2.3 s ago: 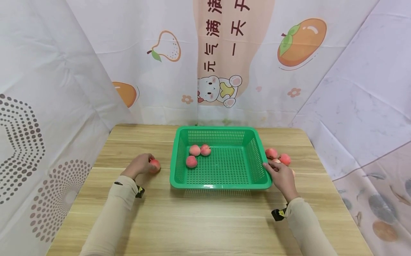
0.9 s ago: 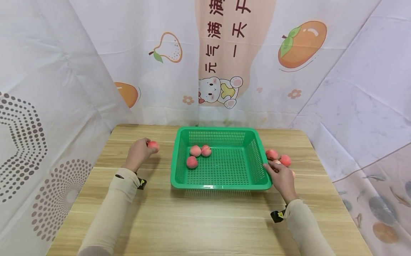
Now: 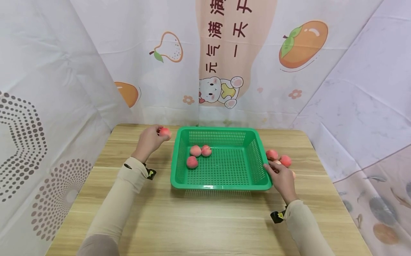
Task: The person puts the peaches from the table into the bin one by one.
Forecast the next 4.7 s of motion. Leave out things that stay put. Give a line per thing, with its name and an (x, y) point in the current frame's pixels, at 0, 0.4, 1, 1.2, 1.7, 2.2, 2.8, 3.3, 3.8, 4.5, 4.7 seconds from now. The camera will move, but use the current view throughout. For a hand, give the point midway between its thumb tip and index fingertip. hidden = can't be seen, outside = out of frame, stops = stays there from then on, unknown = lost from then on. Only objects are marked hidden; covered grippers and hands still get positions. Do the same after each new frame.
pink peach: (164, 134) (174, 129) (189, 132) (195, 133) (204, 140) (206, 153) (207, 161) (205, 164) stops
left hand: (168, 132) (176, 127) (194, 131) (199, 132) (208, 139) (209, 153) (210, 161) (211, 160) (210, 160) (208, 149) (208, 147)

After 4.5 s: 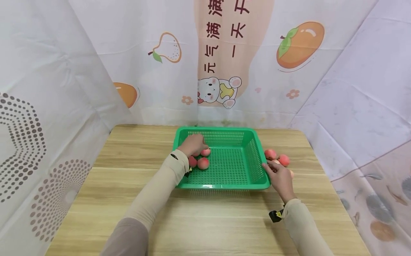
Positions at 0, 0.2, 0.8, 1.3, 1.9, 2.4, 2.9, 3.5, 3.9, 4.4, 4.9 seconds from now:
left hand: (207, 148) (207, 146) (201, 140) (193, 134) (182, 134) (177, 140) (177, 145) (179, 148) stops
right hand: (269, 163) (270, 163) (269, 163) (269, 164) (269, 164) (270, 164) (270, 164) (270, 164) (276, 165) (289, 162) (291, 165)

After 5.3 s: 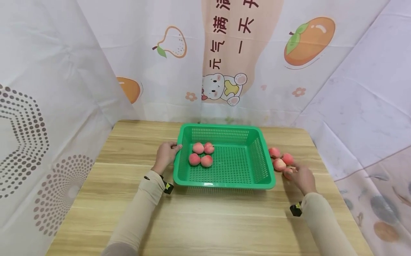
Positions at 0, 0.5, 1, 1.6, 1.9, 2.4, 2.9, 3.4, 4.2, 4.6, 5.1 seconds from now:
pink and yellow peach: (289, 173) (289, 173) (288, 173) (289, 173) (291, 170) (294, 163) (290, 150) (281, 139) (260, 131) (250, 133) (241, 136)
right hand: (292, 168) (293, 172) (293, 171) (295, 172) (296, 169) (298, 159) (294, 146) (285, 135) (263, 129) (253, 132) (242, 136)

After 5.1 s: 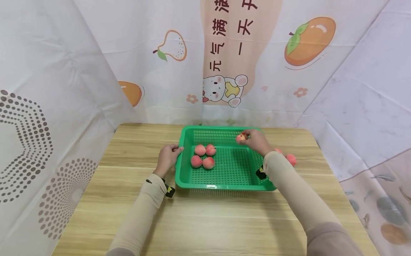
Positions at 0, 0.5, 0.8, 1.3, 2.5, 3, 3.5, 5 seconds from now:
pink and yellow peach: (241, 139) (234, 146) (231, 148) (230, 151) stops
right hand: (243, 138) (236, 146) (233, 148) (232, 151) (241, 139) (248, 133) (256, 129) (295, 151)

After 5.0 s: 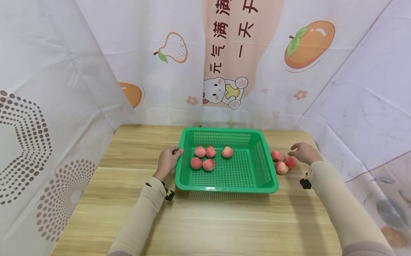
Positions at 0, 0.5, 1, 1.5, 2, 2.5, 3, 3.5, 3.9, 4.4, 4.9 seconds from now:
pink peach: (291, 162) (291, 162) (290, 162) (291, 163) (291, 163) (293, 161) (294, 151) (290, 140) (282, 136) (268, 133) (257, 134)
right hand: (295, 153) (296, 159) (295, 162) (295, 161) (295, 162) (298, 159) (298, 149) (293, 138) (286, 134) (272, 132) (259, 134)

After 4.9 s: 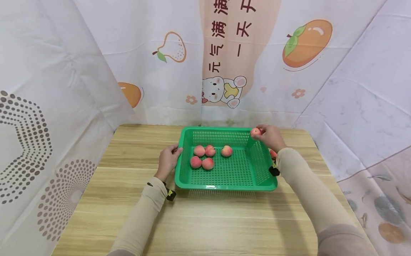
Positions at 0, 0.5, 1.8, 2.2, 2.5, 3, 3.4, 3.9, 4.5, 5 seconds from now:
pink peach: (256, 133) (247, 139) (242, 153) stops
right hand: (258, 132) (250, 139) (248, 152) (246, 150) (246, 150) (246, 146) (250, 139) (266, 135) (275, 142) (278, 149)

